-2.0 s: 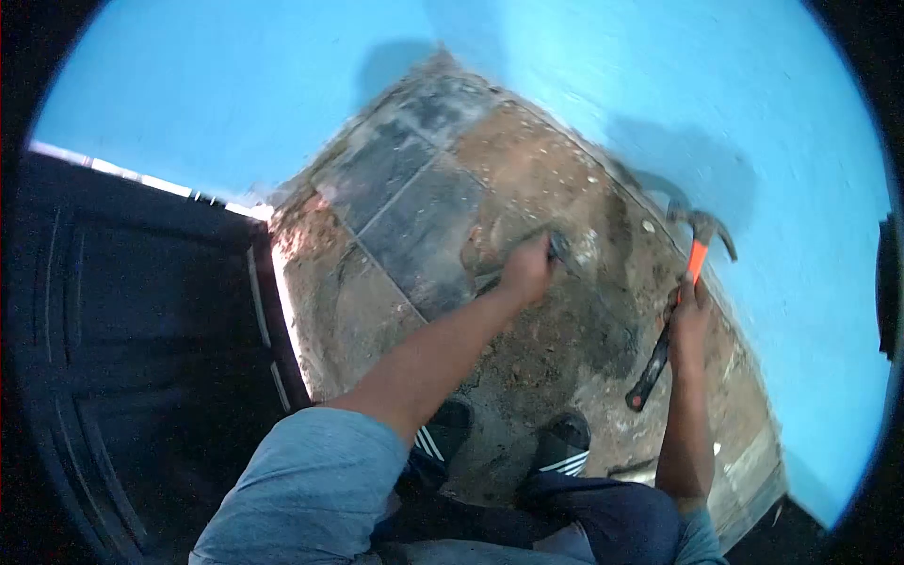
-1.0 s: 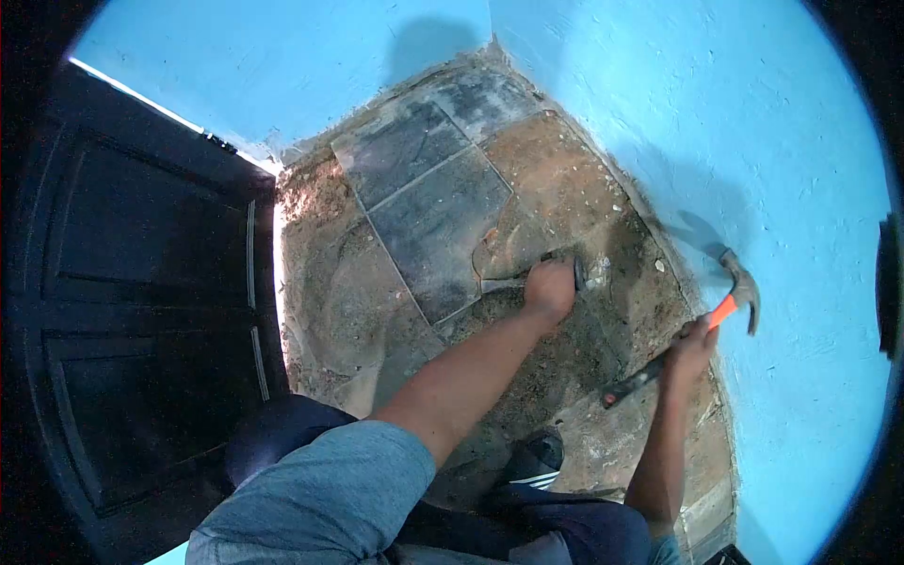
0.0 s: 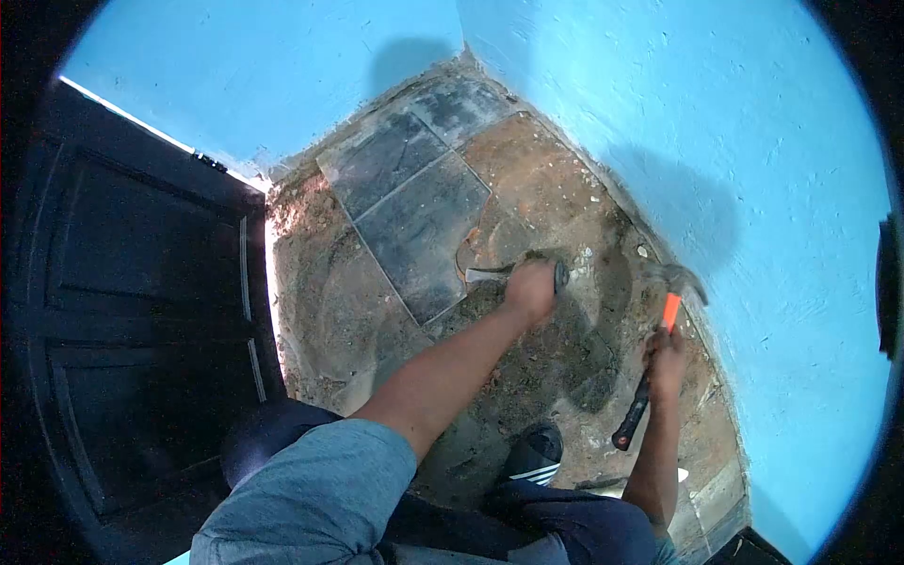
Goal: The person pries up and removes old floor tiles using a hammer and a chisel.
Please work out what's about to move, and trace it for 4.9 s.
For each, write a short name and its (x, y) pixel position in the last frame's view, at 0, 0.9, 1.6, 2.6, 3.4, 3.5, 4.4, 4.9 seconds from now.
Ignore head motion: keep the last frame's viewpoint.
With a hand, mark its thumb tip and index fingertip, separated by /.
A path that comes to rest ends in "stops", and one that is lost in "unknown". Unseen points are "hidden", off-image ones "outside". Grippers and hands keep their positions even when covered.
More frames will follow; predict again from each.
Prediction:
claw hammer with orange and black handle: (662, 336) (671, 338) (637, 340) (672, 333) (625, 346) (625, 348) (633, 352) (685, 317)
steel chisel with round hand guard: (517, 274) (517, 270) (522, 285) (518, 278) (450, 176) (433, 151) (529, 237) (528, 222)
left hand: (545, 286)/(548, 271) (547, 271)/(546, 267) (552, 295)/(553, 278) (546, 273)/(546, 269) (467, 174)/(464, 168) (455, 150)/(450, 141) (552, 257)/(560, 245) (556, 234)/(555, 224)
right hand: (664, 322)/(657, 334) (679, 322)/(669, 326) (638, 325)/(631, 334) (669, 318)/(661, 323) (624, 330)/(619, 342) (627, 328)/(619, 340) (633, 338)/(627, 346) (686, 305)/(674, 314)

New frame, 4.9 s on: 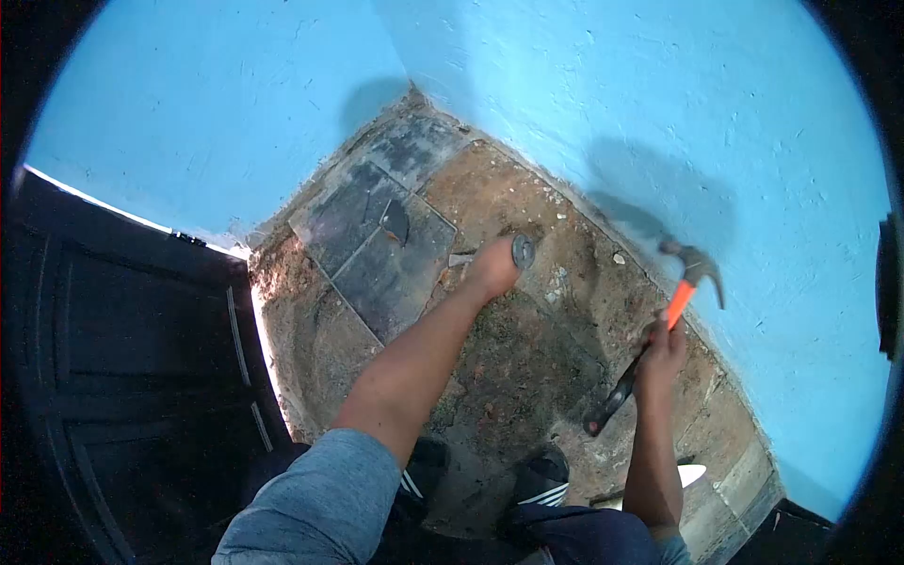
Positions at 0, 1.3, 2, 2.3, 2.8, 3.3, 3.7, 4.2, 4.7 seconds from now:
claw hammer with orange and black handle: (664, 325) (606, 352) (665, 334) (584, 337) (604, 356) (687, 356) (570, 339) (631, 348) (556, 349)
steel chisel with round hand guard: (492, 256) (507, 286) (499, 256) (499, 255) (502, 253) (501, 249) (502, 251) (498, 257) (486, 259)
left hand: (522, 262)/(520, 253) (531, 305)/(533, 300) (524, 274)/(528, 254) (524, 271)/(528, 256) (529, 269)/(532, 260) (526, 265)/(528, 255) (529, 265)/(532, 258) (527, 267)/(528, 259) (507, 269)/(508, 263)
right hand: (663, 313)/(653, 324) (605, 333)/(598, 347) (675, 324)/(657, 326) (589, 314)/(580, 319) (608, 336)/(598, 349) (701, 342)/(681, 347) (569, 319)/(564, 329) (639, 327)/(627, 336) (556, 329)/(554, 332)

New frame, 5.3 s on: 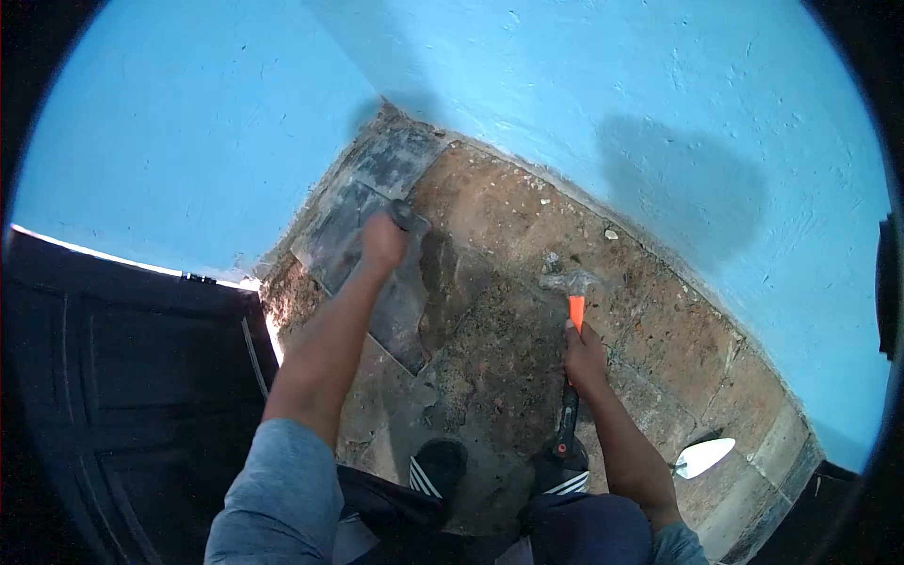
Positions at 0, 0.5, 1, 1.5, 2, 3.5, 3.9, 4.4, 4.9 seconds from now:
claw hammer with orange and black handle: (575, 345) (584, 343) (595, 355) (573, 368) (587, 358) (652, 346) (545, 370) (588, 375) (690, 367)
steel chisel with round hand guard: (386, 229) (469, 283) (467, 292) (465, 295) (471, 300) (468, 299) (470, 298) (470, 312) (467, 307)
left hand: (406, 227)/(395, 225) (503, 283)/(498, 274) (499, 304)/(496, 286) (495, 305)/(494, 286) (502, 315)/(505, 293) (499, 306)/(498, 293) (501, 306)/(500, 293) (503, 320)/(503, 311) (495, 316)/(498, 309)
right hand: (568, 324)/(567, 335) (579, 324)/(574, 332) (591, 335)/(587, 343) (569, 345)/(567, 349) (582, 342)/(577, 349) (665, 325)/(649, 332) (538, 350)/(545, 347) (583, 353)/(579, 366) (711, 344)/(692, 343)

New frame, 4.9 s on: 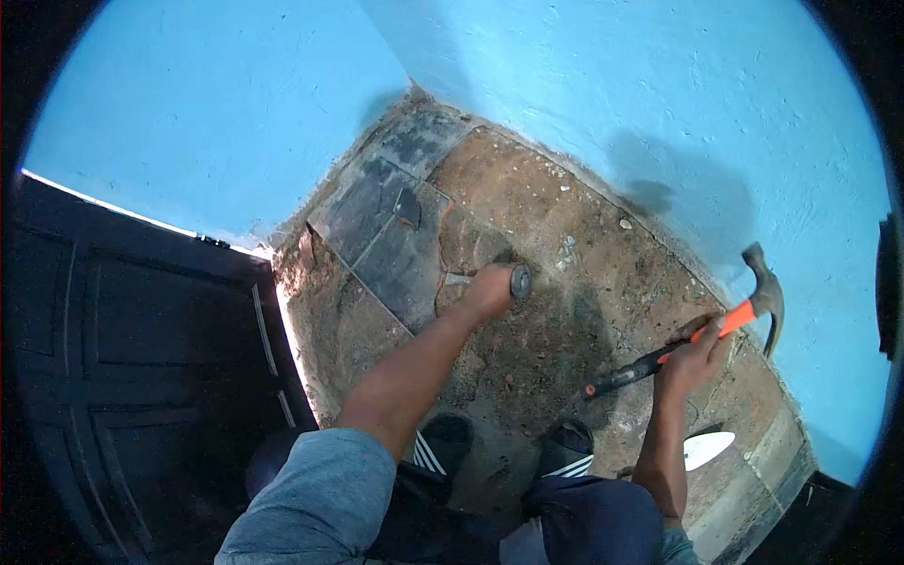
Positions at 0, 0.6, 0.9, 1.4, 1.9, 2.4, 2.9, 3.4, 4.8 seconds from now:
claw hammer with orange and black handle: (702, 340) (597, 356) (634, 336) (553, 337) (592, 346) (608, 348) (609, 350) (637, 338) (713, 337)
steel chisel with round hand guard: (487, 280) (497, 287) (489, 264) (469, 265) (433, 233) (478, 289) (498, 312) (480, 300) (481, 305)
left hand: (514, 290)/(517, 283) (526, 303)/(531, 293) (518, 273)/(520, 264) (497, 269)/(493, 263) (457, 221)/(451, 219) (508, 289)/(500, 285) (524, 313)/(525, 313) (507, 295)/(501, 286) (511, 308)/(509, 298)
right hand: (721, 318)/(703, 319) (592, 331)/(589, 341) (628, 319)/(623, 330) (545, 317)/(549, 322) (585, 326)/(584, 334) (604, 327)/(598, 339) (604, 328)/(600, 344) (636, 313)/(627, 326) (736, 308)/(714, 321)

